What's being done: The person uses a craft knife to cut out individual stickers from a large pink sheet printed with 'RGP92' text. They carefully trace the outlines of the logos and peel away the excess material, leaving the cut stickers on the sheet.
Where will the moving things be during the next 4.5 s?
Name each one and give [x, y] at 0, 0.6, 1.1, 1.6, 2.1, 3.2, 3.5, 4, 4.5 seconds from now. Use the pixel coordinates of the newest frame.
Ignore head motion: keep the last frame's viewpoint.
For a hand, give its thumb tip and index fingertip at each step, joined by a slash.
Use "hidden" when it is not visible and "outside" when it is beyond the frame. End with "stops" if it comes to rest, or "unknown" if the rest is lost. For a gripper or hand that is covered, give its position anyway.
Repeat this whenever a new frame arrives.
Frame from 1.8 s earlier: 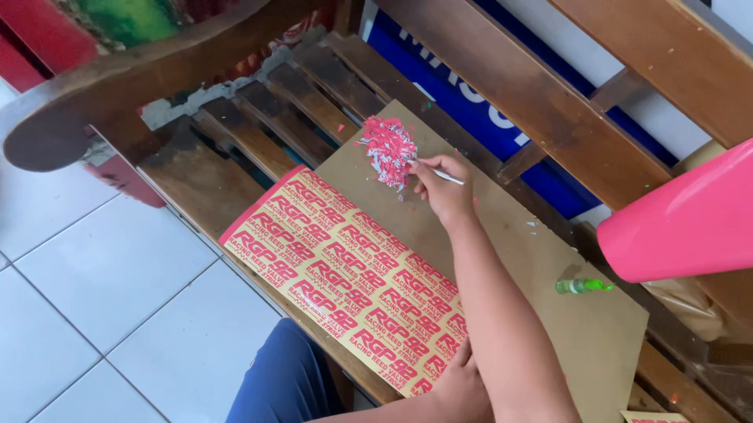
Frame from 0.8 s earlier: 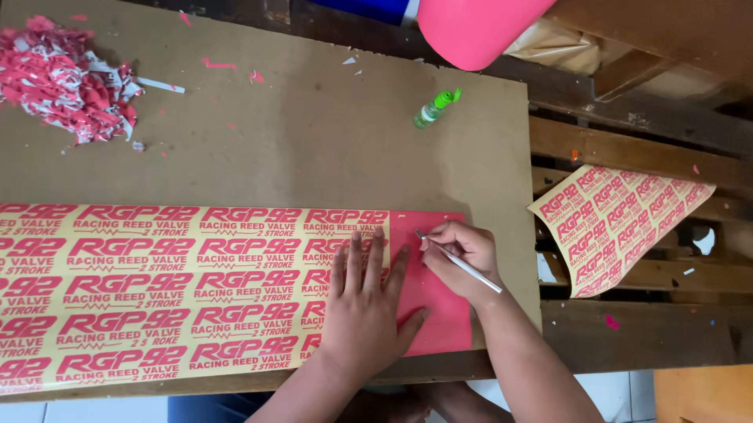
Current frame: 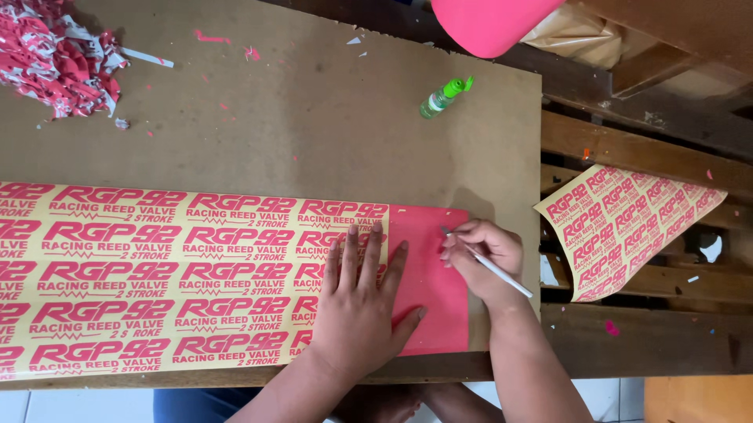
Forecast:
white craft knife: [488, 263] [471, 255] [477, 257] [491, 246] [116, 49] [486, 270] [486, 266] stops
left hand: [425, 308]/[403, 244] [426, 307]/[404, 244] [426, 308]/[405, 244] [423, 305]/[396, 240] [413, 275]/[409, 237] [433, 308]/[412, 244] stops
right hand: [448, 248]/[459, 249] [434, 236]/[445, 252] [444, 242]/[454, 253] [453, 222]/[454, 226] [54, 64]/[76, 73] [453, 245]/[470, 260] [451, 241]/[462, 257] stops

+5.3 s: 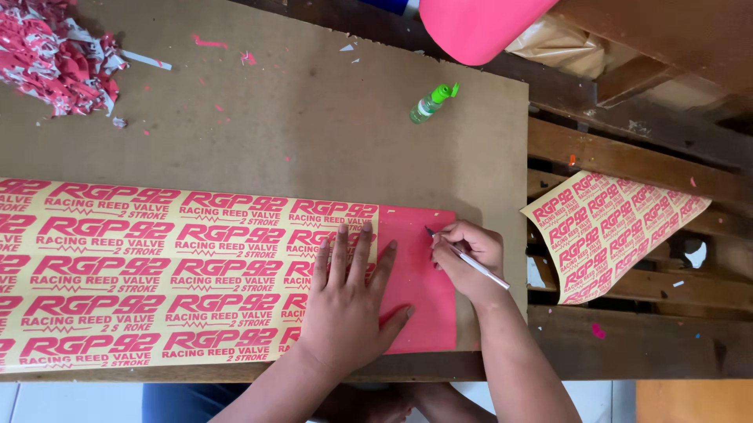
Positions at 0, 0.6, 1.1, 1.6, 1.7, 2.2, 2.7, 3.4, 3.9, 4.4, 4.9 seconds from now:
white craft knife: [468, 260] [471, 257] [470, 257] [489, 263] [486, 254] [172, 48] [377, 140] [506, 263] [489, 266] [484, 262] [483, 260]
left hand: [413, 306]/[391, 244] [414, 306]/[392, 244] [414, 306]/[392, 244] [410, 309]/[389, 247] [411, 306]/[385, 242] [402, 270]/[400, 237] [409, 317]/[390, 247] [416, 308]/[394, 245] stops
right hand: [438, 239]/[444, 257] [440, 245]/[441, 251] [437, 239]/[444, 254] [449, 237]/[458, 250] [449, 231]/[452, 237] [130, 49]/[142, 60] [333, 131]/[339, 132] [472, 241]/[477, 240] [453, 247]/[462, 251] [446, 244]/[456, 252] [447, 244]/[451, 250]

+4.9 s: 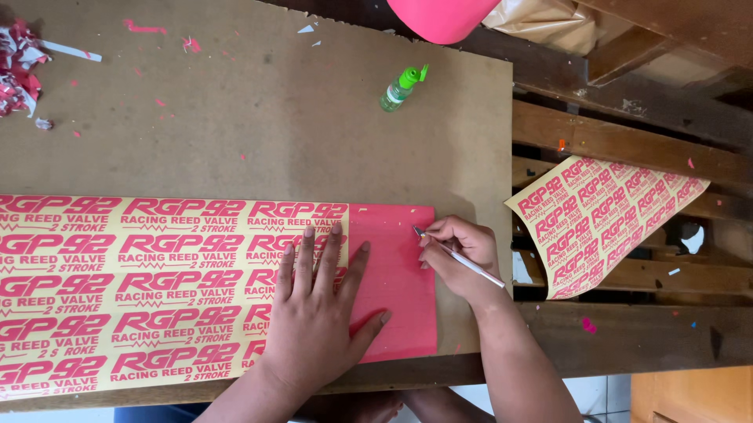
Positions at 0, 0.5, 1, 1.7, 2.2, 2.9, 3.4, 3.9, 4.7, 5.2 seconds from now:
white craft knife: [461, 258] [463, 260] [360, 204] [274, 95] [473, 275] [469, 277] [468, 271] [472, 270] [486, 275] [180, 73]
right hand: [423, 241]/[427, 249] [425, 242]/[429, 248] [312, 198]/[327, 196] [211, 88]/[232, 96] [436, 253]/[442, 254] [434, 254]/[446, 260] [433, 247]/[449, 260] [435, 249]/[451, 260] [444, 251]/[453, 253] [130, 75]/[146, 85]

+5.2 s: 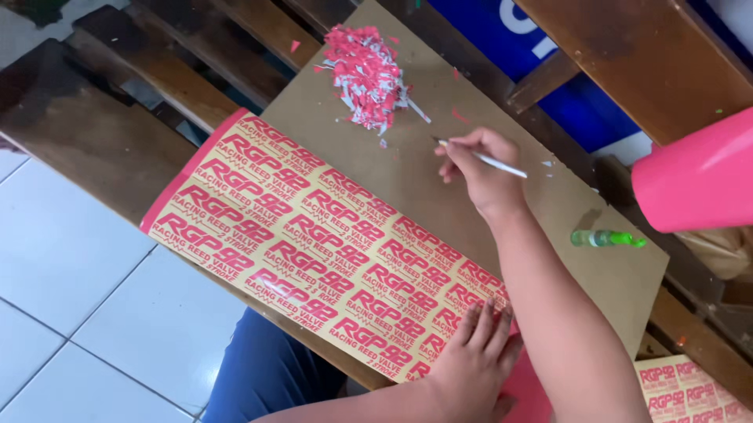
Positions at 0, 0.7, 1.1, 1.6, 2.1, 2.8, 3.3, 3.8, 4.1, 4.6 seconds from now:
white craft knife: [484, 159] [553, 250] [594, 396] [592, 401] [596, 399] [639, 411] [538, 234] [507, 127] [625, 333] [592, 416]
left hand: [512, 407]/[521, 334] [514, 404]/[519, 333] [526, 401]/[528, 335] [529, 397]/[532, 334] [531, 396]/[534, 333] [528, 397]/[530, 333] [521, 408]/[526, 335] [514, 407]/[519, 337] [526, 400]/[530, 331] [528, 402]/[537, 335]
right hand: [449, 143]/[456, 153] [520, 227]/[521, 227] [557, 360]/[570, 366] [559, 366]/[576, 381] [564, 360]/[571, 374] [610, 369]/[621, 384] [501, 213]/[510, 228] [469, 108]/[483, 125] [590, 301]/[594, 301] [564, 375]/[574, 377]

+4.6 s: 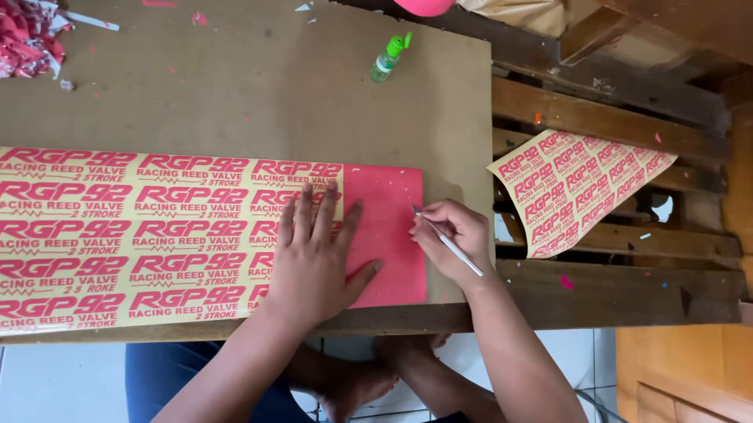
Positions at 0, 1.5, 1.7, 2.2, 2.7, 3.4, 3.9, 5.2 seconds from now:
white craft knife: [449, 243] [432, 232] [441, 231] [442, 231] [348, 148] [325, 118] [455, 239] [450, 237]
left hand: [380, 267]/[359, 203] [371, 268]/[348, 206] [379, 265]/[358, 203] [373, 268]/[352, 205] [390, 264]/[365, 203] [393, 267]/[369, 206] [403, 262]/[380, 204] [403, 261]/[380, 202]
right hand: [415, 223]/[423, 220] [403, 217]/[405, 225] [413, 215]/[415, 223] [412, 213]/[415, 222] [303, 133]/[316, 135] [275, 110]/[286, 110] [419, 218]/[431, 223] [422, 218]/[429, 227]

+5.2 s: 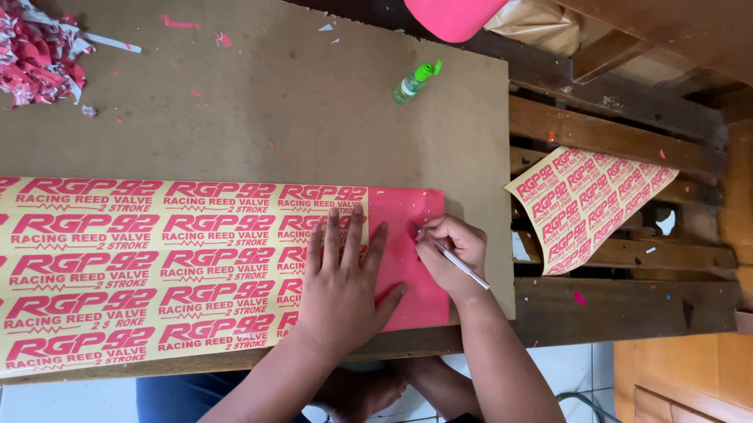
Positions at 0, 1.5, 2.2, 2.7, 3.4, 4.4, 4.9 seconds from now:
white craft knife: [453, 258] [452, 240] [177, 44] [465, 235] [432, 248] stops
right hand: [424, 238]/[431, 248] [412, 216]/[416, 223] [123, 48]/[140, 56] [431, 217]/[430, 217] [397, 232]/[407, 243] stops

